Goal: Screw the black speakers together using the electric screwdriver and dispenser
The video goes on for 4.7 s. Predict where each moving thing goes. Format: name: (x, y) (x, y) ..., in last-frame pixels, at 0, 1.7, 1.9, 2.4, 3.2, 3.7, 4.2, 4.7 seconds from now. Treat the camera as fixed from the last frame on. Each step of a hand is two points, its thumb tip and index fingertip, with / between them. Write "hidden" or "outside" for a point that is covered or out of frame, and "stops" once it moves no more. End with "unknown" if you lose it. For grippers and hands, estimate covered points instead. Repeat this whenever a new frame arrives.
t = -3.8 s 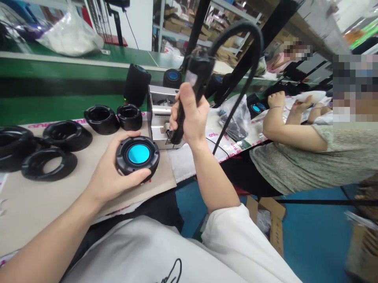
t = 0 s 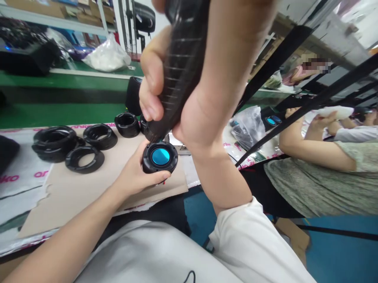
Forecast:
black electric screwdriver: (179, 67) (209, 162) (202, 171) (200, 171) (178, 143) (78, 147) (100, 148) (128, 150)
black cylindrical speaker: (160, 160) (47, 64) (67, 83) (61, 92) stops
black cylindrical speaker: (134, 95) (134, 95) (134, 95) (126, 90) (43, 167) (83, 210) (80, 198) (92, 189)
black plastic end ring: (84, 158) (84, 158) (84, 158) (84, 158) (83, 160) (81, 162) (92, 157) (106, 151)
left hand: (171, 171)/(160, 143) (78, 90)/(41, 68) (91, 85)/(64, 79) (132, 92)/(109, 64) (72, 181)/(28, 132) (92, 217)/(68, 183) (100, 204)/(62, 174) (113, 199)/(72, 164)
right hand: outside (230, 139)/(204, 148) (217, 151)/(200, 158) (212, 151)/(198, 157) (157, 140)/(169, 132) (93, 165)/(84, 149) unknown

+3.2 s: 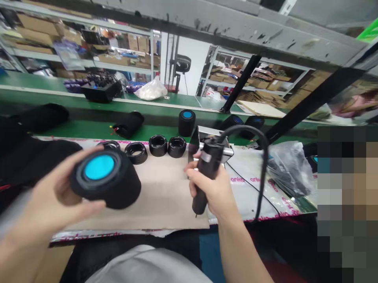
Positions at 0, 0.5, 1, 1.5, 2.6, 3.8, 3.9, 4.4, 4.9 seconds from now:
black electric screwdriver: (207, 175) (121, 160) (137, 165) (160, 172) (131, 205) (159, 184) (161, 183) (161, 182) (158, 185)
black cylindrical speaker: (108, 178) (113, 219) (114, 207) (126, 202) (140, 180) (138, 197) (138, 196) (139, 196) (137, 198)
black plastic end ring: (120, 171) (119, 172) (129, 170) (142, 168) (141, 175) (144, 193) stops
left hand: (117, 192)/(100, 148) (119, 229)/(109, 190) (126, 218)/(107, 182) (139, 216)/(118, 175) (147, 206)/(144, 178) (150, 220)/(140, 170) (150, 220)/(140, 171) (149, 221)/(139, 170) (147, 232)/(138, 167)
right hand: (188, 168)/(197, 160) (127, 177)/(124, 162) unknown

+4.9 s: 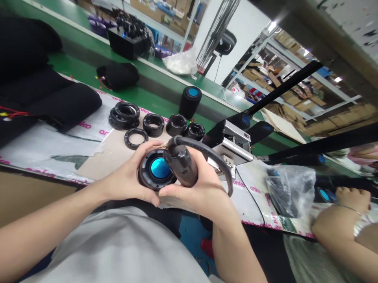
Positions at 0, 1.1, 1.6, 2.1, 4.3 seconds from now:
black electric screwdriver: (181, 164) (333, 164) (321, 163) (296, 158) (332, 158)
black cylindrical speaker: (158, 170) (197, 175) (201, 175) stops
black plastic end ring: (158, 168) (197, 174) (202, 173) stops
left hand: (161, 204)/(163, 140) (204, 190)/(201, 159) (209, 189)/(204, 158) stops
right hand: (157, 188)/(171, 149) outside/(301, 152) (361, 153)/(287, 153) (325, 144)/(278, 148) (356, 136)/(299, 142)

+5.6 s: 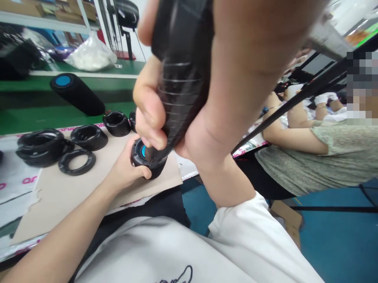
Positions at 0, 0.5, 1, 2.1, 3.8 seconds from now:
black electric screwdriver: hidden (169, 80) hidden (201, 86) (110, 73)
left hand: (155, 169)/(146, 136) (159, 162)/(146, 152) (159, 163)/(147, 137) (157, 169)/(148, 133) (161, 164)/(152, 146)

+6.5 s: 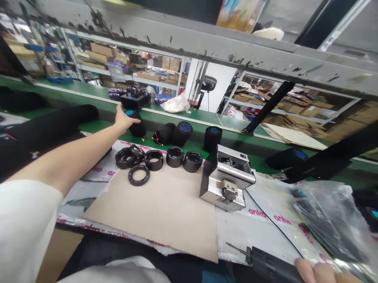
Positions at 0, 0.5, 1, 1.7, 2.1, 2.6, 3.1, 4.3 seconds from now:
black electric screwdriver: hidden (149, 170) (138, 166) (203, 211) (206, 214) (210, 212) (193, 213) (184, 198)
black cylindrical speaker: (135, 123) (82, 138) (86, 199) (125, 201) (132, 200) (141, 203) (154, 204) (147, 204)
black plastic end ring: (139, 175) (139, 175) (151, 181) (177, 197) (177, 198) (178, 195) (163, 202) (162, 203)
left hand: (143, 118)/(127, 104) (99, 155)/(30, 92) (117, 213)/(97, 173) (150, 221)/(137, 177) (145, 224)/(143, 179) (152, 231)/(151, 177) (170, 228)/(154, 177) (169, 243)/(162, 176)

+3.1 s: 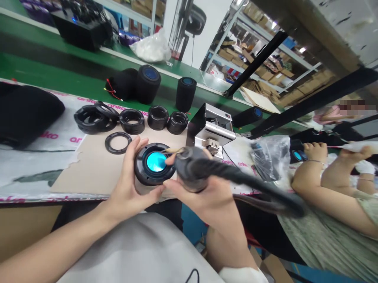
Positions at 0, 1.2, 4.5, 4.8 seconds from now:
black electric screwdriver: (190, 169) (178, 157) hidden hidden
black cylindrical speaker: (154, 166) (153, 166) (190, 160) (190, 160)
black plastic end ring: (155, 163) (154, 164) (186, 157) (186, 157)
left hand: (164, 184)/(140, 138) (165, 195)/(150, 137) (196, 172)/(195, 142) (196, 172)/(195, 142)
right hand: (164, 183)/(173, 158) (158, 185)/(165, 150) unknown

